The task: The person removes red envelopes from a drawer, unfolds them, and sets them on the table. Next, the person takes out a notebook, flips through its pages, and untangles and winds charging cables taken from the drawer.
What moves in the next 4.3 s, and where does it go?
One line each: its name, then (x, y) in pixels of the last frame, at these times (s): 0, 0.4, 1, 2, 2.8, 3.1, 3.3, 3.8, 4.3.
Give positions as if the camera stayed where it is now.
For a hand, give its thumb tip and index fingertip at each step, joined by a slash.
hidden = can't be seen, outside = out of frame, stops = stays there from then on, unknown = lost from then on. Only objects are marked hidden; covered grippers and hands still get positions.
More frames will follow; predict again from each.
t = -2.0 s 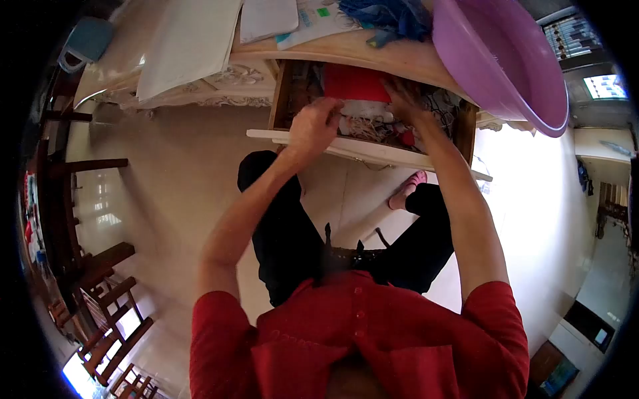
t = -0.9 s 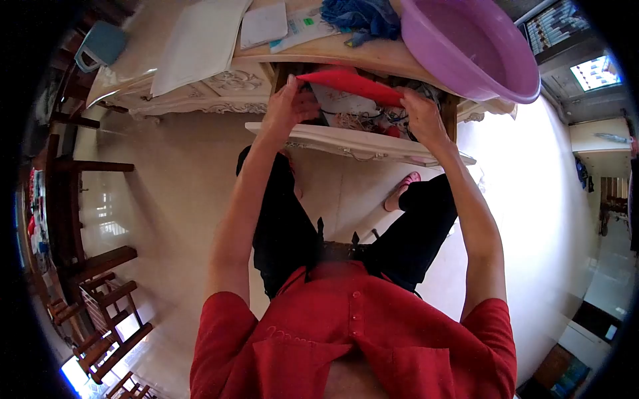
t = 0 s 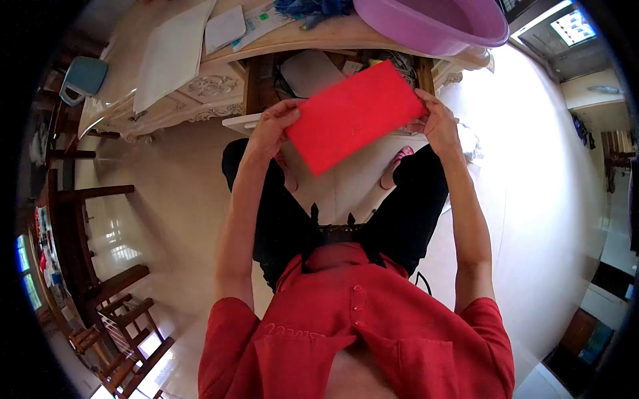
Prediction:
red paper envelope: (354, 116) (361, 130) (365, 128) (375, 126) (369, 107) (370, 107) (369, 101) (360, 105) (357, 114)
left hand: (299, 109)/(304, 101) (303, 125)/(308, 118) (309, 137)/(317, 127) (319, 107)/(317, 100) (312, 100)/(306, 91) (304, 97)/(299, 89) (302, 89)/(297, 81) (360, 138)/(377, 58) (369, 143)/(389, 75)
right hand: (429, 105)/(416, 91) (411, 100)/(403, 97) (424, 93)/(411, 89) (432, 100)/(424, 93) (435, 101)/(434, 95) (432, 97)/(427, 87) (429, 93)/(421, 80) (401, 92)/(396, 75) (399, 98)/(394, 87)

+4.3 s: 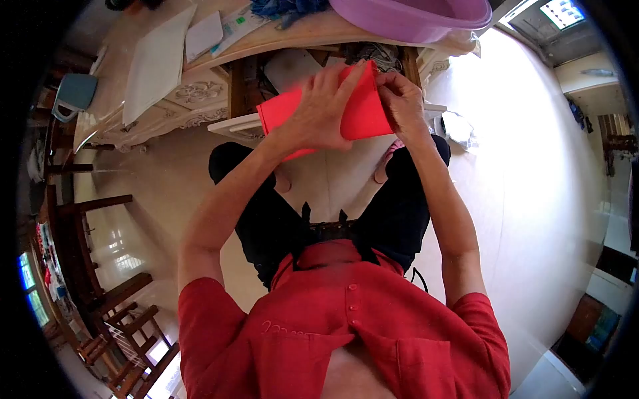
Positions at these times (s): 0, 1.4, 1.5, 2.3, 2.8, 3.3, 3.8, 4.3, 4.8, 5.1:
red paper envelope: (329, 110) (283, 116) (277, 117) (299, 106) stops
red and gold invitation card with tassel: hidden (380, 101) (383, 99) (352, 86) (344, 66) (342, 58) (307, 79) (316, 83) (321, 88) (318, 82)
left hand: (349, 138)/(362, 66) (299, 140)/(317, 82) (292, 142)/(310, 83) (301, 63)/(313, 74) (275, 43)/(294, 53) (264, 60)/(279, 57) (262, 68)/(274, 57) (268, 64)/(288, 56) (279, 69)/(290, 64) (304, 63)/(290, 57)
right hand: (379, 89)/(373, 79) (425, 93)/(421, 86) (430, 89)/(428, 80) (418, 79)/(404, 80) (403, 53)/(406, 60) (402, 75)/(394, 75) (362, 110)/(362, 98) (359, 121)/(368, 111) (352, 127)/(356, 119) (335, 122)/(338, 100)

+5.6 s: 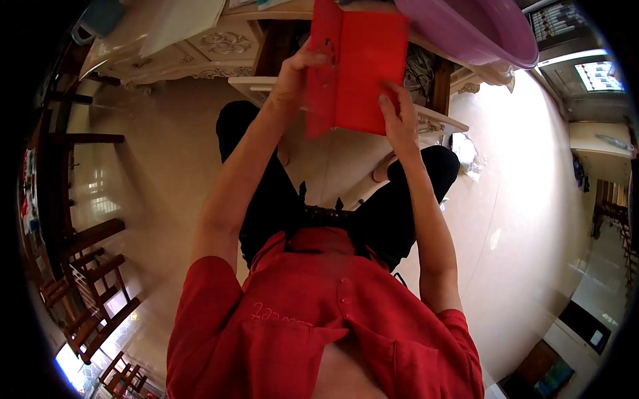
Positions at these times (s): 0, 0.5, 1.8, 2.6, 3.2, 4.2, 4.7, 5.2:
red and gold invitation card with tassel: (355, 70) (342, 75) (330, 83) (362, 84) (360, 80) (347, 84) (340, 88) (342, 90)
left hand: (322, 60)/(332, 33) (289, 52)/(307, 50) (270, 56)/(284, 34) (339, 64)/(345, 35) (365, 59)/(346, 45) (338, 53)/(332, 47) (300, 63)/(299, 66) (301, 66)/(301, 73)
right hand: (381, 98)/(387, 84) (382, 102)/(393, 88) (393, 112)/(427, 87) (377, 109)/(401, 79) (356, 93)/(372, 63) (387, 85)/(390, 69) (395, 100)/(396, 86) (398, 101)/(402, 89)

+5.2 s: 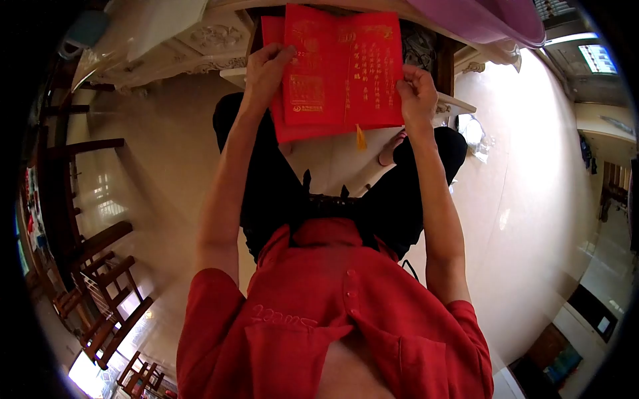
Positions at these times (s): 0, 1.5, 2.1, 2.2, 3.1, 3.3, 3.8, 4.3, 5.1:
red and gold invitation card with tassel: (339, 74) (341, 73) (346, 74) (345, 74) (353, 78) (352, 78) (351, 79) (351, 83) (350, 85)
left hand: (294, 52)/(294, 59) (286, 52)/(289, 49) (289, 53)/(289, 50) (293, 51)/(293, 48) (302, 45)/(295, 28) (301, 45)/(296, 27) (299, 46)/(292, 28) (300, 47)/(302, 23) (302, 41)/(308, 17)
right hand: (400, 83)/(403, 70) (402, 83)/(409, 68) (407, 85)/(414, 71) (407, 87)/(413, 73) (411, 84)/(419, 73) stops

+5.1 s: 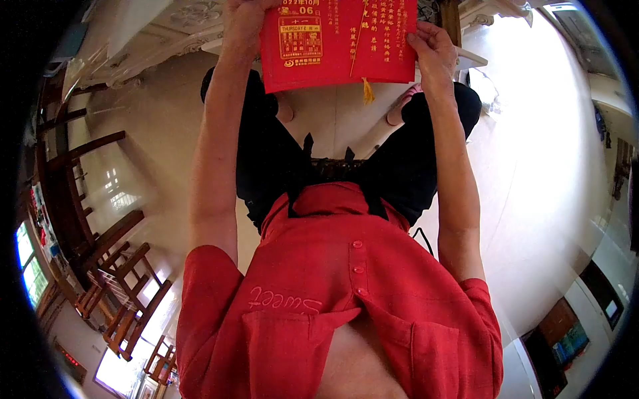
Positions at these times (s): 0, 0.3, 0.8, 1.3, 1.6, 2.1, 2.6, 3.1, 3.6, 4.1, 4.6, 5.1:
red and gold invitation card with tassel: (339, 38) (340, 39) (341, 35) (343, 35) (344, 36) (347, 35) (347, 37) (353, 25) (357, 20) (368, 23) (380, 22) (374, 34)
left hand: outside outside outside outside outside outside outside outside outside outside (397, 10)/outside (340, 24)/(339, 9)
right hand: (411, 34)/(417, 26) (411, 33)/(418, 25) (407, 35)/(414, 25) (406, 37)/(412, 27) (406, 37)/(413, 27) (402, 38)/(412, 24) (403, 40)/(413, 24) (409, 42)/(414, 30) (408, 41)/(412, 29) (405, 42)/(412, 27) (404, 44)/(413, 29) (403, 50)/(416, 33)

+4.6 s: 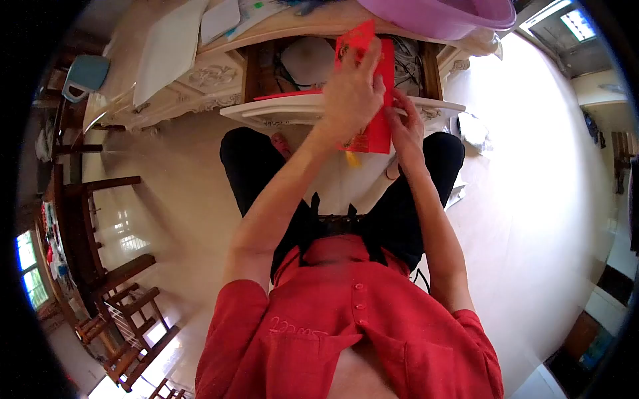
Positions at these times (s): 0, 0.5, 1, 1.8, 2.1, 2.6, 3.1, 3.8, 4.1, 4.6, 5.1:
red paper envelope: (292, 95) (292, 95) (322, 84) (295, 65) (304, 62) (276, 40) (275, 44) (258, 120) (281, 101) (274, 111) (214, 87)
red and gold invitation card with tassel: (367, 92) (364, 102) (273, 93) (255, 93) (286, 88) (283, 88) (264, 98) (272, 55) (289, 55) (314, 55) (349, 118)
left hand: (379, 80)/(372, 45) (335, 96)/(333, 83) (258, 88)/(254, 81) (246, 94)/(240, 88) (278, 90)/(274, 80) (274, 90)/(273, 81) (247, 103)/(254, 92) (258, 101)/(280, 83) (256, 95)/(280, 84) (282, 107)/(280, 98) (229, 94)/(222, 85)
right hand: (389, 108)/(395, 92) (389, 112)/(400, 95) (335, 78)/(334, 72) (334, 61)/(333, 58) (343, 66)/(335, 58) (359, 38)/(349, 27) (360, 30)/(351, 13) (322, 89)/(331, 82) (330, 84)/(341, 81) (340, 85)/(344, 84) (374, 105)/(367, 83)

